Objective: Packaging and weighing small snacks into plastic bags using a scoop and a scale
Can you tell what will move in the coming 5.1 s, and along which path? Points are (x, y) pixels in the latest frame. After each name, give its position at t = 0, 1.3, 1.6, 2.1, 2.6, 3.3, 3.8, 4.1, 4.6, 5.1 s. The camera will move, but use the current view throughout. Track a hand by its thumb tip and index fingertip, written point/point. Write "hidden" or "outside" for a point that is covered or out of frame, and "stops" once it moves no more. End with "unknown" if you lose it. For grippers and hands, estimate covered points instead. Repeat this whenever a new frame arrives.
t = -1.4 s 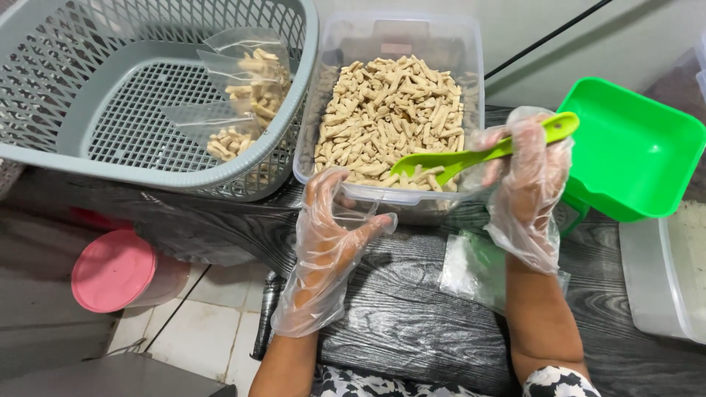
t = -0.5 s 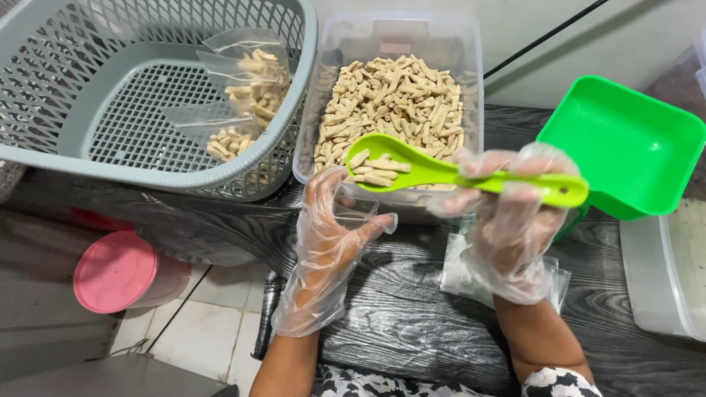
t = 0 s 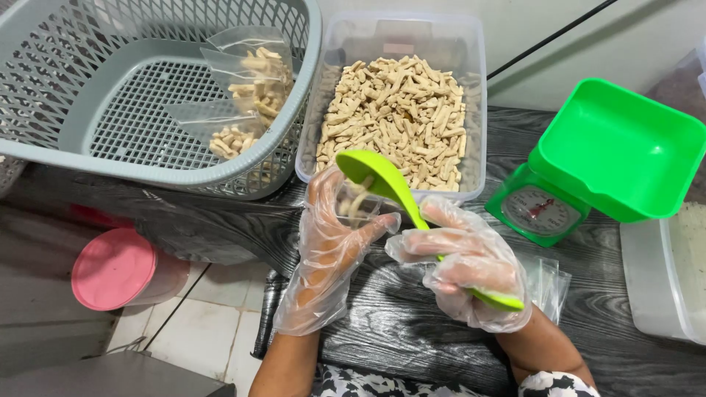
lime green plastic scoop: (417, 217) (444, 159) (452, 160) (462, 150) (457, 151) (467, 164) (456, 192) (450, 164) (454, 166) (463, 160)
right hand: (443, 282)/(442, 277) (471, 139)/(456, 158) (482, 133)/(469, 151) (513, 117)/(506, 126) (510, 119)/(506, 122) (547, 156)/(541, 148) (499, 238)/(500, 230) (465, 157)/(454, 168) (489, 133)/(469, 160) (499, 119)/(486, 137)

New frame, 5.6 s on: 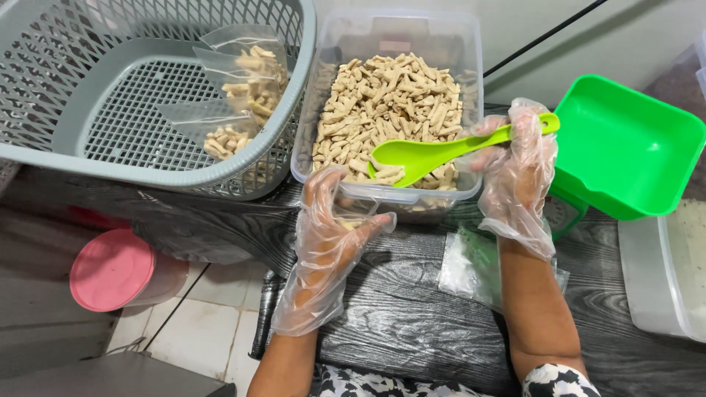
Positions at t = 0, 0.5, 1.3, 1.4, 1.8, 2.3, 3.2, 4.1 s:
lime green plastic scoop: (461, 147) (471, 143) (444, 210) (462, 179) (418, 155) (433, 161) (475, 142) (432, 206)
right hand: (522, 108)/(506, 118) (551, 114)/(536, 110) (492, 257)/(489, 254) (509, 217)/(490, 221) (439, 166)/(432, 166) (463, 145)/(446, 159) (543, 116)/(532, 115) (476, 259)/(479, 236)

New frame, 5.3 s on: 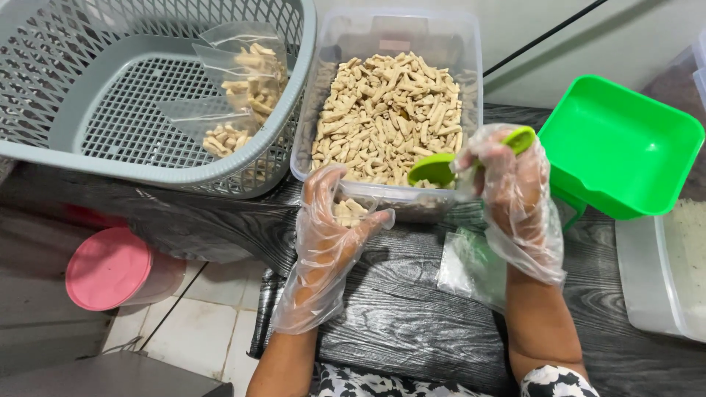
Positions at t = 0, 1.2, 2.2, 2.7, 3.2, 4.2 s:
lime green plastic scoop: (455, 163) (449, 158) (436, 207) (471, 155) (456, 163) (485, 152)
right hand: (481, 133)/(464, 164) (468, 131)/(464, 143) (482, 254)/(487, 242) (501, 158)/(476, 176) (481, 126)/(469, 149) (583, 155)/(571, 130)

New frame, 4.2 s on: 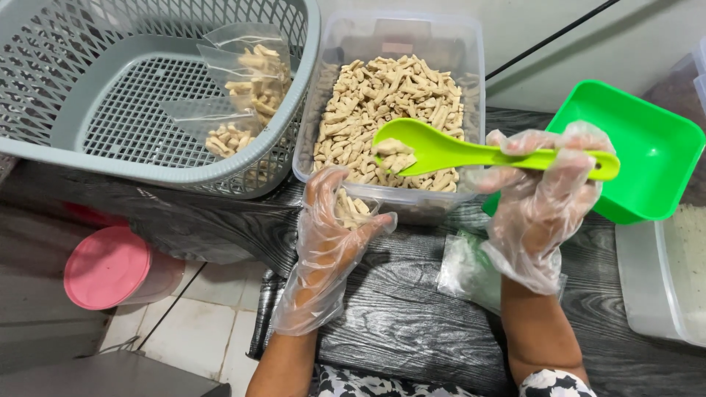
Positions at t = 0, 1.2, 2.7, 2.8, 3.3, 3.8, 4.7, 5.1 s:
lime green plastic scoop: (485, 156) (432, 160) (442, 162) stops
small clear plastic bag: (354, 211) (341, 236) (397, 253) (394, 258) (393, 237) (390, 232) (394, 247) (387, 249)
left hand: (389, 219)/(344, 172) (348, 240)/(332, 182) (378, 265)/(366, 243) (365, 251)/(357, 243) (355, 249)/(346, 245) (350, 246)/(348, 249) (361, 248)/(361, 241) (396, 292)/(350, 218)
right hand: (583, 159)/(571, 134) (433, 178)/(438, 171) (416, 246)/(408, 239) (418, 245)/(411, 237) (423, 238)/(421, 231) (425, 239)/(423, 232) (432, 257)/(419, 246) (415, 249)/(414, 243)

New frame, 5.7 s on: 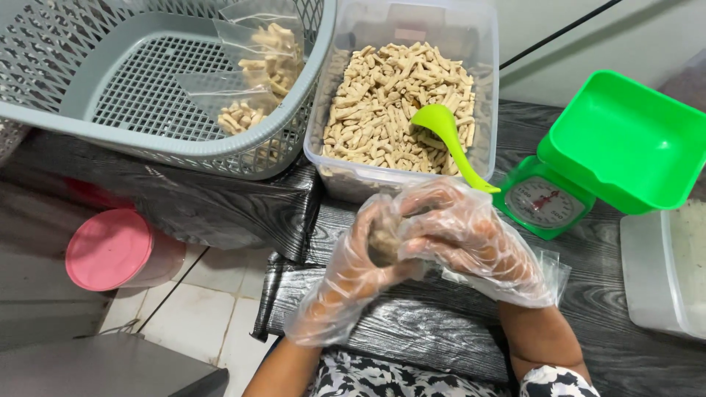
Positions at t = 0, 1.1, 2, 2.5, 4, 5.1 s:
small clear plastic bag: (388, 235) (403, 219) outside (664, 114) (527, 231) (418, 260)
left hand: (435, 272)/(402, 196) (388, 221)/(392, 209) outside (641, 77)/(652, 68) (582, 236)/(591, 168) (405, 235)/(405, 241)
right hand: (409, 249)/(401, 239) (441, 228)/(444, 212) outside outside (618, 216)/(602, 222) (456, 236)/(445, 233)

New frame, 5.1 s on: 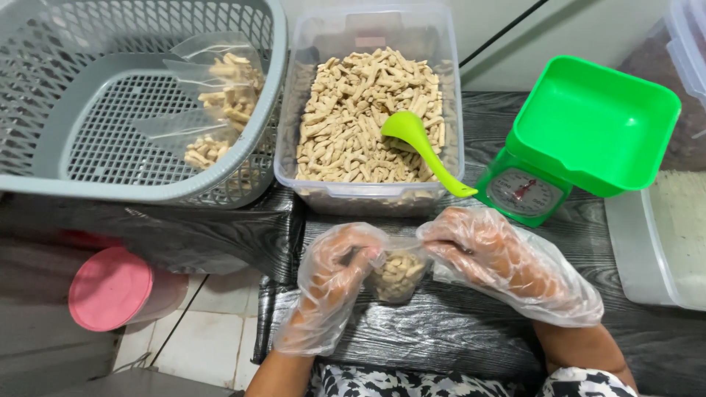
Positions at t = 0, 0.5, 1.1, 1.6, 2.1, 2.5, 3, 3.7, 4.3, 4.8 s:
small clear plastic bag: (398, 270) (325, 144) (223, 13) (243, 45) stops
small clear plastic bag: hidden hidden hidden hidden (487, 255) (487, 255) (504, 261) (483, 250) (424, 273) (389, 256)
left hand: (381, 247)/(383, 253) (288, 76)/(296, 87) outside (173, 34)/outside (236, 62)/outside (447, 271)/(454, 231) (478, 296)/(486, 225) (461, 300)/(454, 221) (430, 324)/(446, 219) (410, 300)/(396, 199)
right hand: (429, 243)/(419, 241) (437, 36)/(405, 31) outside (259, 2)/outside (294, 43)/(291, 11) (500, 224)/(489, 180) (564, 238)/(554, 206) (544, 237)/(525, 211) (432, 245)/(412, 243) (423, 260)/(403, 253)

